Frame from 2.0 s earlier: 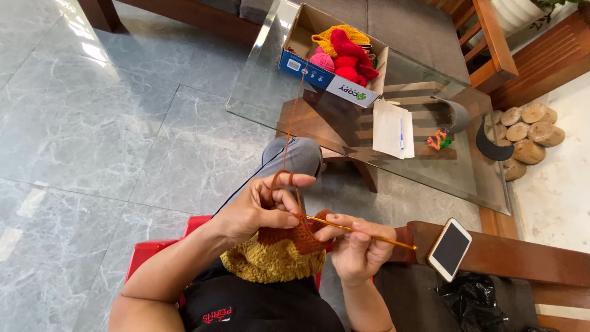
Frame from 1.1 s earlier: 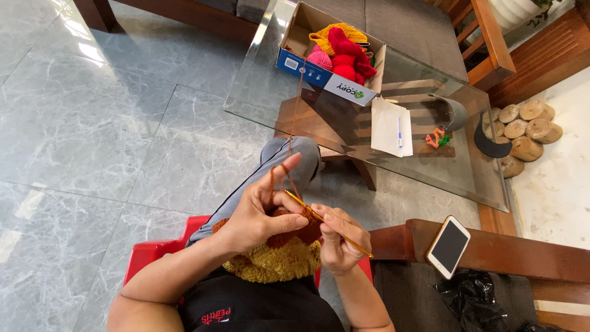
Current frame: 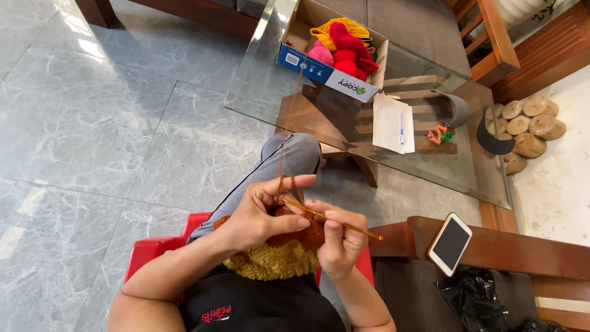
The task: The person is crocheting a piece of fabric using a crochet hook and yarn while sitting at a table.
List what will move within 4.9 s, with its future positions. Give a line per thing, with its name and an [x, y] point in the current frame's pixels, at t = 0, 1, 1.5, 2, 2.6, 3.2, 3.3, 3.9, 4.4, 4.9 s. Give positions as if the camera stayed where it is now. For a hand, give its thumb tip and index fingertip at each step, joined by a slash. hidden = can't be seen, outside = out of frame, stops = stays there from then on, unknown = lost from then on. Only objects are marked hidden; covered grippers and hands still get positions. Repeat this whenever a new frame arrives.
golden crochet hook: [332, 219] [354, 204] [350, 240] [327, 229] [346, 212] [352, 223] [342, 232] [330, 234] [358, 232] [328, 231]
left hand: [307, 223]/[313, 177] [299, 226]/[313, 189] [298, 213]/[309, 186] [297, 216]/[304, 185] [297, 226]/[304, 208] [295, 241]/[304, 154] [310, 237]/[289, 146] [303, 226]/[296, 153] [303, 213]/[299, 156] [300, 224]/[302, 163]
right hand: [334, 223]/[332, 216] [363, 204]/[352, 203] [339, 232]/[328, 225] [325, 236]/[327, 233] [353, 213]/[349, 210] [357, 222]/[354, 221] [345, 231]/[329, 239] [326, 231]/[328, 231] [358, 236]/[359, 228] [320, 231]/[320, 231]

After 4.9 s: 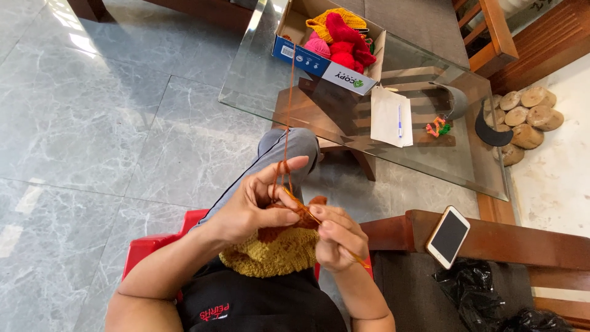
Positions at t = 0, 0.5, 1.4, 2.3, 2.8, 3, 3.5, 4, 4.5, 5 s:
golden crochet hook: [326, 228] [356, 226] [349, 207] [314, 229] [337, 216] [342, 205] [346, 225] [325, 234] [338, 238] [325, 218]
small rust yarn ball: [287, 38] [287, 38] [287, 38] [287, 38] [287, 38] [287, 38] [307, 41] [301, 79] [293, 96] [293, 96]
left hand: [298, 221]/[300, 159] [287, 213]/[304, 180] [293, 215]/[308, 179] [295, 216]/[301, 172] [300, 219]/[305, 189] [300, 226]/[312, 208] [258, 213]/[283, 231] [306, 215]/[276, 148] [293, 217]/[288, 147] [306, 217]/[294, 156]
right hand: [319, 228]/[318, 228] [358, 229]/[359, 224] [360, 207]/[353, 205] [310, 232]/[312, 230] [339, 220]/[338, 215] [349, 202]/[347, 202] [355, 220]/[348, 218] [321, 235]/[323, 233] [335, 243]/[331, 237] [320, 218]/[318, 222]

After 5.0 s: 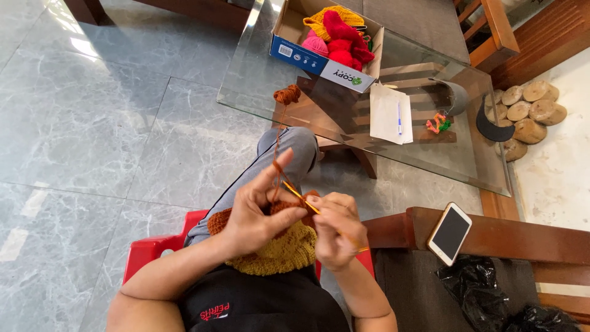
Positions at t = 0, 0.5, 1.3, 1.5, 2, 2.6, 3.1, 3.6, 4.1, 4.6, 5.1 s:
golden crochet hook: [323, 216] [332, 225] [343, 200] [346, 200] [313, 218] [343, 213] [317, 188] [286, 183] [288, 203] [294, 202] [301, 211]
small rust yarn ball: [288, 95] [288, 95] [288, 95] [288, 95] [288, 95] [288, 95] [288, 95] [288, 95] [303, 34] outside outside
left hand: [304, 215]/[290, 154] [292, 216]/[298, 157] [299, 210]/[305, 172] [298, 212]/[307, 175] [305, 217]/[295, 156] [275, 211]/[297, 178] [297, 184]/[303, 173] [267, 177]/[271, 180] [268, 195]/[272, 196] [274, 197]/[278, 196] [280, 201]/[286, 203]
right hand: [317, 216]/[316, 220] [328, 229]/[328, 226] [347, 202]/[347, 199] [350, 200]/[350, 198] [303, 218]/[307, 221] [351, 216]/[348, 213] [321, 192]/[322, 190] [301, 126]/[302, 124] [312, 74]/[301, 69] [289, 84]/[290, 77] [252, 116]/[259, 118]

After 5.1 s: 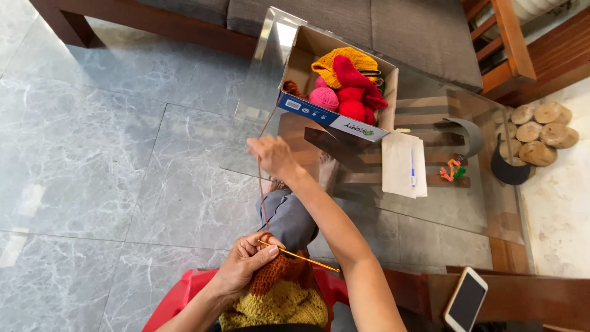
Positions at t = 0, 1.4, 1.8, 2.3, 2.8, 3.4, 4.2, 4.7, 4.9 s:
golden crochet hook: [299, 257] [336, 230] [334, 241] [351, 265] [345, 247] [337, 228] [301, 249] [341, 266] [330, 251]
yellow and rust crocheted piece: [277, 297] [278, 280] [277, 285] [286, 286] [276, 287] [273, 276] stops
left hand: [278, 248]/[283, 249] [280, 244]/[281, 248] [293, 280]/[302, 215] [249, 275]/[260, 290] [294, 271]/[264, 175] [293, 252]/[280, 172] [291, 243]/[271, 180] [283, 237]/[278, 187] [291, 241]/[284, 193]
right hand: [248, 150]/[255, 152] [341, 226]/[325, 230] [342, 238]/[328, 241] [355, 264]/[344, 270] [346, 248]/[332, 244] [340, 228]/[330, 226] [301, 250]/[290, 250] [337, 274]/[323, 257] [326, 251]/[322, 247]

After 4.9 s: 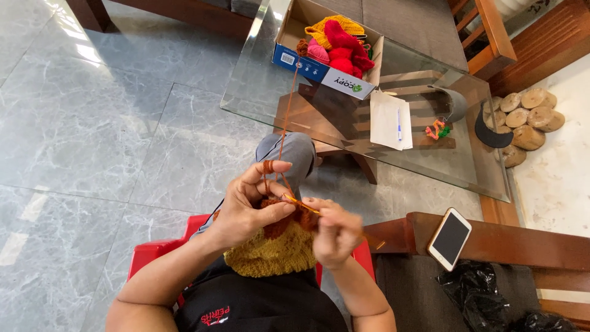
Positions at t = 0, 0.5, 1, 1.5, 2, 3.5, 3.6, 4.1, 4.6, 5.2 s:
golden crochet hook: [332, 219] [311, 219] [345, 209] [341, 201] [338, 199] [318, 216] [322, 211] [340, 204] [305, 219] [329, 208]
left hand: [294, 211]/[288, 166] [296, 220]/[294, 164] [288, 212]/[292, 176] [284, 187]/[279, 183] [290, 247]/[289, 149] [296, 216]/[297, 166] [294, 214]/[295, 166] [287, 210]/[296, 177] [288, 209]/[292, 169] [292, 218]/[292, 197]
right hand: [328, 219]/[324, 215] [302, 218]/[301, 215] [349, 211]/[342, 208] [343, 201]/[336, 201] [342, 199]/[335, 198] [312, 216]/[312, 214] [320, 212]/[318, 210] [343, 204]/[335, 204] [294, 218]/[296, 218] [327, 209]/[326, 205]

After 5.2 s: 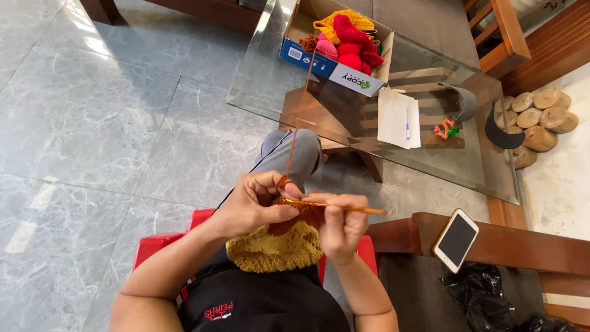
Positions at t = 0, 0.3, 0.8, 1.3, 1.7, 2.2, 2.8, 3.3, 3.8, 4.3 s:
golden crochet hook: [335, 207] [336, 208] [346, 220] [353, 224] [349, 199] [353, 173] [369, 148] [369, 151] [367, 150] [373, 154]
yellow and rust crocheted piece: [276, 240] [278, 240] [281, 245] [280, 245] [281, 239] [291, 199] [312, 161] stops
small rust yarn ball: [309, 43] [309, 43] [309, 43] [309, 43] [307, 42] [296, 27] [296, 27] [296, 27] [303, 39] [309, 51]
left hand: [297, 216]/[298, 194] [290, 184]/[294, 162] [301, 215]/[310, 166] [292, 219]/[327, 209] [289, 203]/[299, 204] [249, 69]/[249, 69] [281, 18]/[286, 14] outside unknown
right hand: [333, 207]/[332, 204] [337, 206]/[335, 205] [349, 219]/[345, 218] [360, 222]/[352, 221] [353, 197]/[347, 199] [357, 169]/[351, 172] [372, 144]/[366, 148] [372, 146]/[366, 149] [371, 145]/[365, 148] [376, 148]/[369, 152]

